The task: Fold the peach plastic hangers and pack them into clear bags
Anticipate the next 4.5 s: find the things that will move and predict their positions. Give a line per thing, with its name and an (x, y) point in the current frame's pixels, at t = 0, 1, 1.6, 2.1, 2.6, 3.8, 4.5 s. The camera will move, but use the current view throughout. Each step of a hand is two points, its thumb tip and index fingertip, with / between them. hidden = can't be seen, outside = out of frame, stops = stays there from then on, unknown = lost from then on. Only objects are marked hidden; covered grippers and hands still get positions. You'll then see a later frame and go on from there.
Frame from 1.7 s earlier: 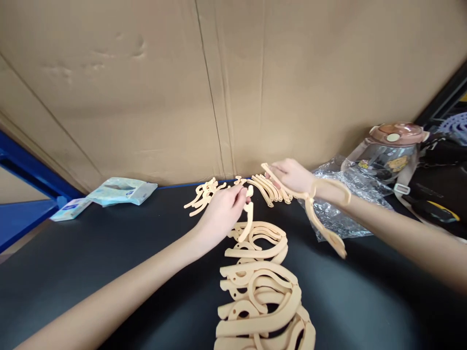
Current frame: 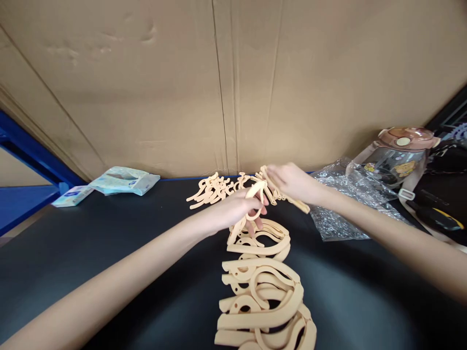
peach plastic folding hanger: (252, 199) (256, 160) (276, 167) (310, 198) (262, 177) (285, 170) hidden
peach plastic folding hanger: (266, 239) (266, 239) (266, 239) (266, 239) (266, 239) (266, 239) (267, 229)
left hand: (269, 206)/(269, 205) (240, 158)/(237, 174) (250, 160)/(248, 176) (263, 176)/(261, 189) (249, 167)/(245, 173) (239, 179)/(236, 191) (248, 227)/(243, 224)
right hand: (271, 175)/(269, 182) (265, 164)/(267, 165) (267, 163)/(267, 159) (277, 162)/(274, 172) (294, 155)/(294, 155) (277, 154)/(274, 167) (264, 170)/(270, 173)

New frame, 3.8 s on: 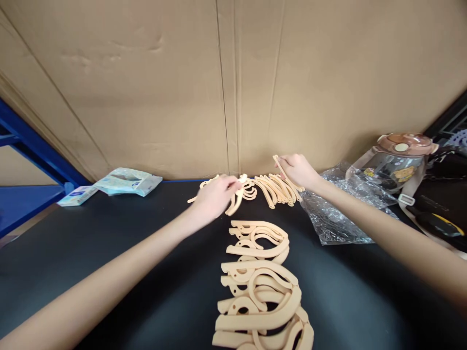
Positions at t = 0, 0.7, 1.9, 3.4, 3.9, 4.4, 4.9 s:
peach plastic folding hanger: (264, 239) (265, 231) (313, 194) (245, 199) (251, 188) (272, 167) (318, 205)
left hand: (239, 182)/(236, 193) (248, 229)/(243, 226) (232, 177)/(228, 185) (263, 177)/(263, 198) (263, 168)/(255, 189) (252, 158)/(245, 177) (262, 170)/(258, 188)
right hand: (276, 158)/(274, 170) (264, 173)/(270, 176) (277, 163)/(271, 176) (289, 165)/(292, 175) (269, 170)/(273, 183) (277, 156)/(271, 162) (279, 175)/(276, 177)

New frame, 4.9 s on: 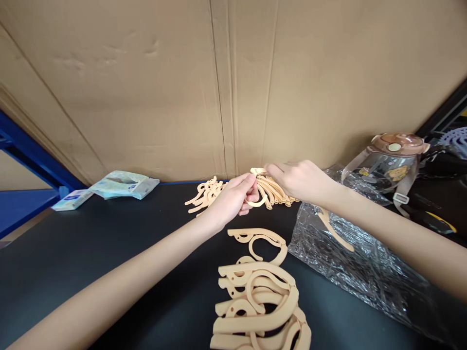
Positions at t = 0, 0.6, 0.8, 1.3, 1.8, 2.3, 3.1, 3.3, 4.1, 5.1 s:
peach plastic folding hanger: (314, 206) (333, 204) (338, 197) (260, 181) (261, 188) (282, 178) hidden hidden hidden hidden
peach plastic folding hanger: (264, 246) (264, 246) (264, 246) (264, 246) (264, 246) (264, 246) (271, 209) (287, 208) (288, 223) (239, 174)
left hand: (258, 172)/(254, 190) (253, 180)/(254, 187) (247, 175)/(243, 178) (262, 183)/(259, 191) (255, 180)/(255, 192) (219, 180)/(216, 177) (254, 188)/(247, 195) (251, 175)/(248, 189) (240, 186)/(239, 202) (246, 176)/(252, 178)
right hand: (275, 176)/(272, 178) (286, 158)/(283, 170) (295, 153)/(288, 160) (289, 177)/(290, 175) (265, 182)/(266, 188) (275, 167)/(281, 177) (267, 190)/(269, 200) (270, 176)/(269, 176) (249, 186)/(257, 200) (278, 162)/(279, 161)

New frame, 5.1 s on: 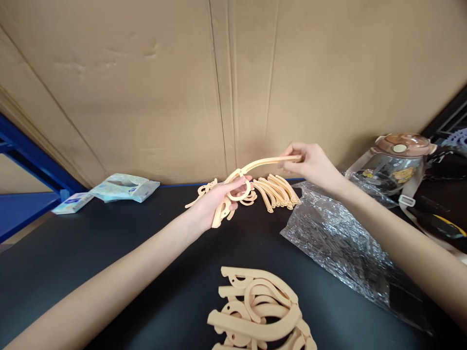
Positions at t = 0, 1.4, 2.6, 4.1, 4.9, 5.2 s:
peach plastic folding hanger: (241, 177) (245, 200) (319, 204) hidden hidden hidden
peach plastic folding hanger: (263, 303) (263, 303) (263, 303) (263, 303) (268, 302) (273, 291)
clear plastic bag: (343, 245) (343, 245) (343, 245) (343, 245) (344, 190) (342, 192)
left hand: (247, 179)/(254, 181) (251, 188)/(247, 196) (267, 195)/(266, 206) (222, 186)/(219, 180) (235, 274)/(235, 273) (259, 221)/(256, 231)
right hand: (280, 165)/(282, 164) (268, 174)/(272, 178) (278, 170)/(273, 178) (276, 170)/(285, 172) (335, 208)/(330, 212) (307, 187)/(307, 196)

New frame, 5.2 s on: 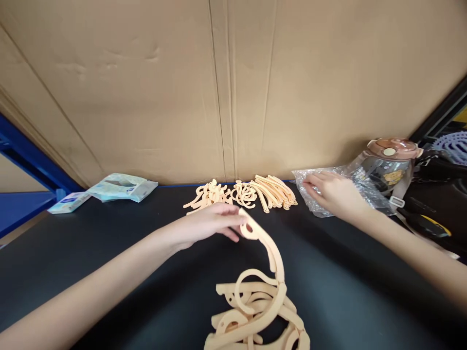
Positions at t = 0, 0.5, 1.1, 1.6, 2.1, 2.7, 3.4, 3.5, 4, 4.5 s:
peach plastic folding hanger: (266, 282) (308, 215) (294, 187) (242, 196) (246, 214) (259, 176) (282, 197) (313, 210) (268, 186) (251, 168)
left hand: (255, 219)/(252, 229) (247, 178)/(243, 194) (220, 171)/(219, 177) (255, 188)/(257, 194) (268, 202)/(264, 208) (253, 173)/(264, 180) (256, 184)/(251, 195) (259, 185)/(255, 196) (251, 173)/(249, 186) (253, 161)/(253, 178)
right hand: (302, 187)/(302, 196) (269, 183)/(267, 183) (283, 145)/(278, 150) (271, 176)/(269, 177) (274, 175)/(273, 179) (257, 179)/(262, 188) (270, 179)/(263, 183) (274, 174)/(270, 180) (291, 149)/(293, 146) (269, 170)/(267, 172)

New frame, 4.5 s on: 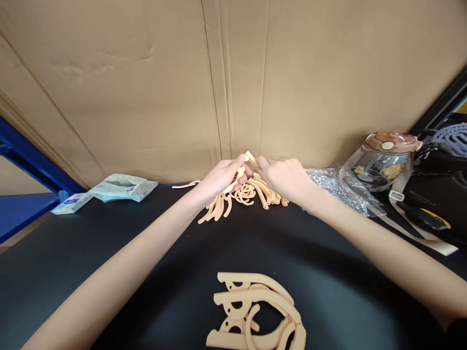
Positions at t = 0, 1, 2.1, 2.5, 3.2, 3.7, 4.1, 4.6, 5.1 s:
peach plastic folding hanger: (264, 301) (264, 301) (263, 297) (266, 264) (289, 215) (285, 194) (263, 186) (233, 182) (236, 189)
left hand: (249, 158)/(250, 175) (194, 186)/(193, 180) (198, 197)/(197, 193) (225, 205)/(225, 206) (238, 178)/(238, 193) (229, 179)/(229, 193) (212, 167)/(216, 173) (235, 189)/(244, 181) (240, 202)/(247, 195)
right hand: (266, 167)/(264, 170) (252, 182)/(253, 181) (238, 291)/(252, 274) (253, 235)/(248, 228) (261, 183)/(254, 188) (252, 164)/(253, 176) (268, 135)/(271, 134) (257, 172)/(252, 168) (257, 178)/(256, 182)

